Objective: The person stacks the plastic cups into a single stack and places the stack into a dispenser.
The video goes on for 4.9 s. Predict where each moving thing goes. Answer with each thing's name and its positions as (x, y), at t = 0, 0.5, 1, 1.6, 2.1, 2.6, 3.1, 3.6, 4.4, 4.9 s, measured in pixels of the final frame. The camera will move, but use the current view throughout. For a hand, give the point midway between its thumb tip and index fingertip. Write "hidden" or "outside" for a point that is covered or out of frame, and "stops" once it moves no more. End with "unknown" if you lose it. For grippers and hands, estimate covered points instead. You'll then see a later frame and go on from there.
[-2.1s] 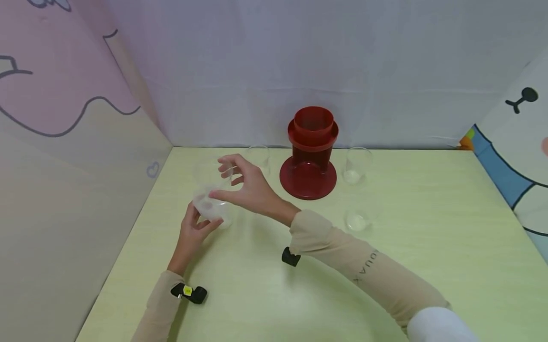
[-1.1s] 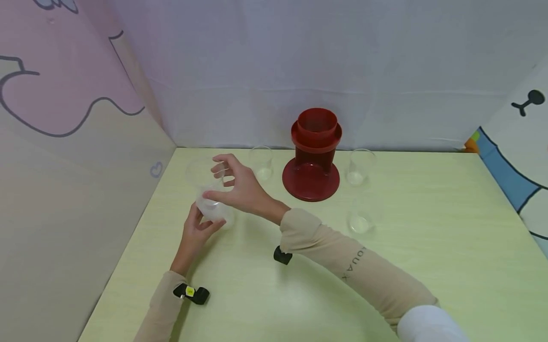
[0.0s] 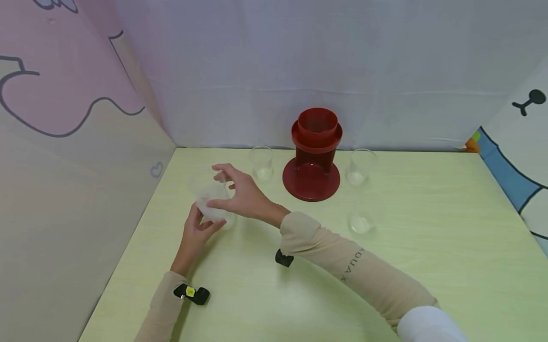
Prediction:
clear plastic cup: (210, 193) (211, 198) (212, 200) (212, 202) stops
right hand: (208, 185) (210, 187) (209, 190) (211, 193) (214, 196) (219, 196) (229, 193) (242, 193) (270, 199) (284, 204)

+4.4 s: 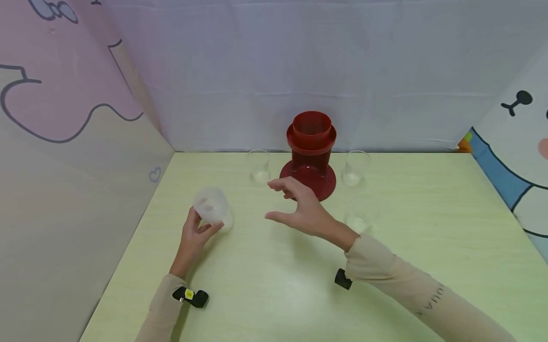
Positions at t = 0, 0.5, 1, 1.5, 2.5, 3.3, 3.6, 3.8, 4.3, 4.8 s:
right hand: (266, 200) (279, 205) (301, 206) (324, 206) (358, 209) (367, 212) (361, 215) (359, 215) (357, 216) (354, 214)

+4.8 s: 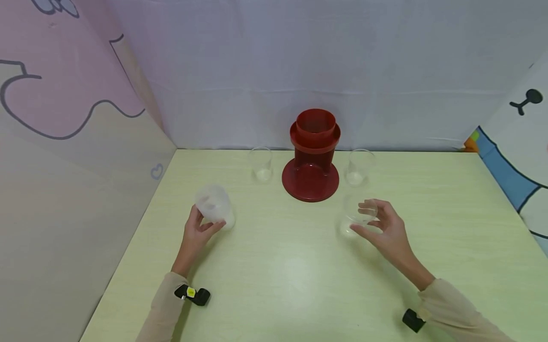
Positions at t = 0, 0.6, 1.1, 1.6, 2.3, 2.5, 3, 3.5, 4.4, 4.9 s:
clear plastic cup: (356, 215) (353, 213) (347, 212) (336, 209) (319, 202) (314, 200) (301, 197) (289, 195) (268, 191) (256, 189)
right hand: (358, 214) (353, 212) (347, 212) (338, 209) (320, 203) (315, 201) (303, 197) (289, 196) (269, 191) (258, 188)

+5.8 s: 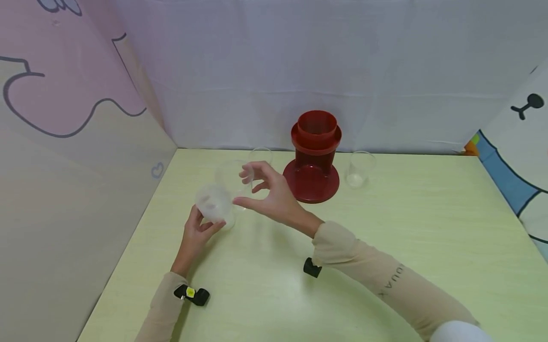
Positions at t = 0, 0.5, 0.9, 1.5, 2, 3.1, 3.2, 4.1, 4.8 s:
clear plastic cup: (235, 184) (225, 180) (216, 179) (210, 180) (209, 186) (211, 198) (211, 199) (212, 202) (213, 203)
right hand: (238, 183) (227, 177) (218, 173) (209, 172) (207, 180) (209, 189) (211, 190) (217, 197) (234, 195)

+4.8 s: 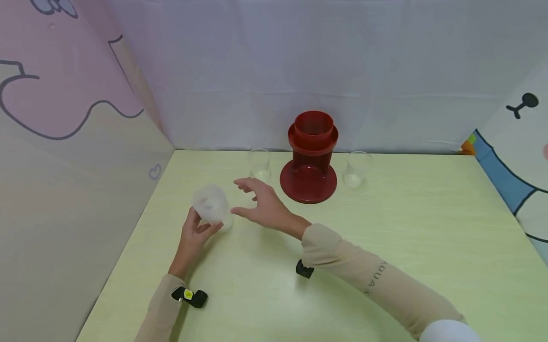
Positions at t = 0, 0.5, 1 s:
right hand: (231, 196) (243, 188) (256, 179)

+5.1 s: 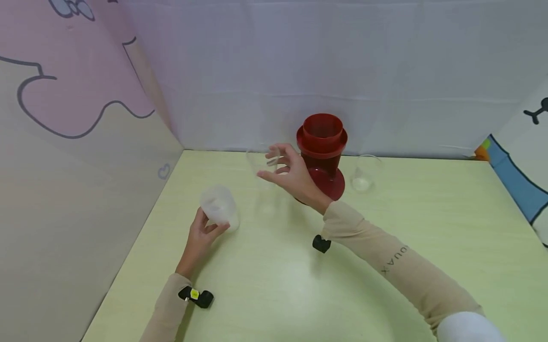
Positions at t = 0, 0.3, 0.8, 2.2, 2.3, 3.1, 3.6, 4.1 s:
clear plastic cup: (262, 164) (258, 165) (249, 167) (213, 174) (211, 176) (210, 187) (213, 194) (215, 201)
right hand: (264, 160) (259, 160) (249, 163) (213, 166) (211, 168) (207, 179) (211, 187) (215, 194)

